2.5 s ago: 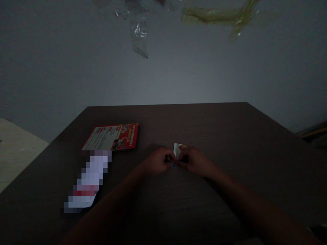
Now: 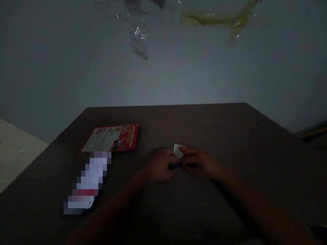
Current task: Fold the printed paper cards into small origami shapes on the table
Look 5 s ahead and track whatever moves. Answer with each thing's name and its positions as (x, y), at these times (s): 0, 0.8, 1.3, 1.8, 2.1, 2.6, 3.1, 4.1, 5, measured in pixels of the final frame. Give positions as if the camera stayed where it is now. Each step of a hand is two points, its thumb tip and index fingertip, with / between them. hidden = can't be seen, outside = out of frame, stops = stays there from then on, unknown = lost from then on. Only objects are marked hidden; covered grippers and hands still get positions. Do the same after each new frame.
left hand: (177, 170)/(181, 168) (175, 171)/(180, 166) (174, 169)/(175, 168) (170, 167)/(173, 164) (171, 163)/(174, 159) (170, 161)/(172, 157) (172, 157)/(172, 155) (172, 156)/(172, 151) (170, 156)/(169, 152)
right hand: (184, 167)/(184, 171) (184, 167)/(184, 171) (188, 165)/(182, 162) (194, 162)/(187, 150) (193, 162)/(186, 152) (190, 156)/(186, 156) (188, 154)/(187, 152) (179, 154)/(180, 147) (186, 154)/(185, 143)

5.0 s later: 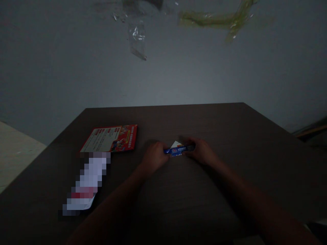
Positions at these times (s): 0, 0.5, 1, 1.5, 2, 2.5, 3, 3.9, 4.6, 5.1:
folded printed paper: (177, 150) (177, 150) (177, 150) (177, 150) (177, 149) (177, 149) (178, 149) (177, 150) (176, 156) (176, 157)
left hand: (169, 155)/(167, 151) (167, 156)/(164, 156) (166, 156)/(164, 157) (166, 156)/(165, 158) (166, 156)/(165, 155) (166, 156)/(168, 153) (167, 155)/(168, 152) (169, 156)/(168, 155) (172, 160)/(174, 161) (171, 155)/(175, 155)
right hand: (185, 153)/(184, 142) (193, 152)/(190, 141) (196, 152)/(193, 142) (189, 150)/(186, 144) (188, 149)/(185, 143) (187, 151)/(184, 140) (186, 152)/(184, 139) (187, 150)/(186, 149) (182, 163)/(178, 161) (181, 163)/(178, 161)

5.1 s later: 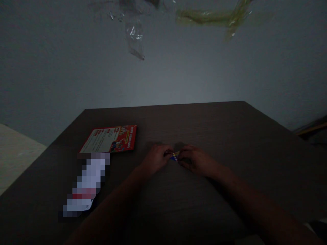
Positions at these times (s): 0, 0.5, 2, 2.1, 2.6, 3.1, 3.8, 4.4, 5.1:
left hand: (171, 155)/(174, 155) (169, 153)/(168, 151) (170, 152)/(168, 152) (171, 152)/(167, 153) (170, 154)/(166, 154) (166, 151)/(164, 153) (166, 152)/(166, 152) (181, 168)/(172, 157) (179, 165)/(171, 157)
right hand: (181, 163)/(177, 161) (180, 166)/(172, 161) (174, 167)/(167, 157) (174, 168)/(168, 159) (174, 171)/(168, 165) (192, 151)/(186, 150) (189, 156)/(183, 155) (192, 154)/(185, 153) (191, 159)/(186, 157)

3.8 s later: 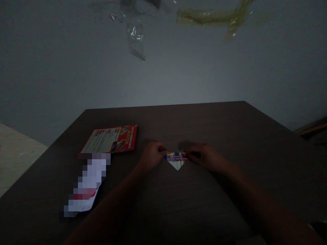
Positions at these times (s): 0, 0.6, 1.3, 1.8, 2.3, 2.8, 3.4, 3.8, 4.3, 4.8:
left hand: (167, 152)/(167, 153) (182, 168)/(173, 157) (180, 165)/(172, 157) (177, 163)/(176, 156) (181, 161)/(176, 156) (182, 161)/(176, 156) (183, 161)/(176, 156) (183, 162)/(176, 158) (182, 160)/(177, 156) (182, 159)/(179, 156)
right hand: (190, 156)/(184, 156) (193, 154)/(186, 153) (192, 159)/(187, 157) (190, 161)/(186, 160) (190, 162)/(186, 161) (191, 163)/(186, 162) (191, 163)/(187, 163) (191, 162)/(187, 161) (190, 161)/(187, 160) (188, 160)/(187, 160)

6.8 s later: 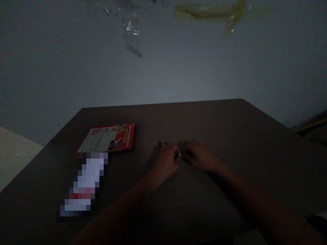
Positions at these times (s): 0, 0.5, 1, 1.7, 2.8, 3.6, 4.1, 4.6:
folded printed paper: (174, 152) (175, 153) (174, 154) (175, 154) (170, 149) (171, 146) (175, 150) (176, 153)
left hand: (178, 157)/(180, 157) (173, 159)/(178, 157) (172, 160)/(177, 158) (171, 161)/(177, 159) (179, 161)/(166, 142) (180, 161)/(165, 132) (179, 165)/(170, 133) (180, 166)/(172, 132)
right hand: (184, 156)/(184, 156) (180, 156)/(185, 157) (181, 155)/(183, 154) (188, 152)/(186, 152) (181, 153)/(179, 154) (178, 157)/(174, 150) (177, 154)/(175, 150) (179, 152)/(176, 152)

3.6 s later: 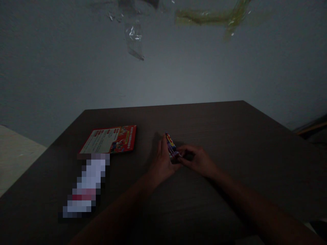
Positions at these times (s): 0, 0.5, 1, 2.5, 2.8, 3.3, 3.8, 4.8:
folded printed paper: (172, 148) (176, 152) (177, 155) (181, 155) (181, 158) stops
left hand: (181, 163)/(166, 134) (180, 167)/(172, 135) (182, 168)/(173, 134) (178, 164)/(183, 142) (181, 168)/(184, 144) (181, 170)/(181, 156) (177, 167)/(175, 161) (174, 163)/(177, 163)
right hand: (179, 159)/(176, 152) (178, 156)/(176, 151) (180, 154)/(177, 154) (177, 163)/(174, 166) (181, 162)/(181, 168) (182, 162)/(181, 167) (188, 171)/(179, 166) (186, 163)/(180, 165)

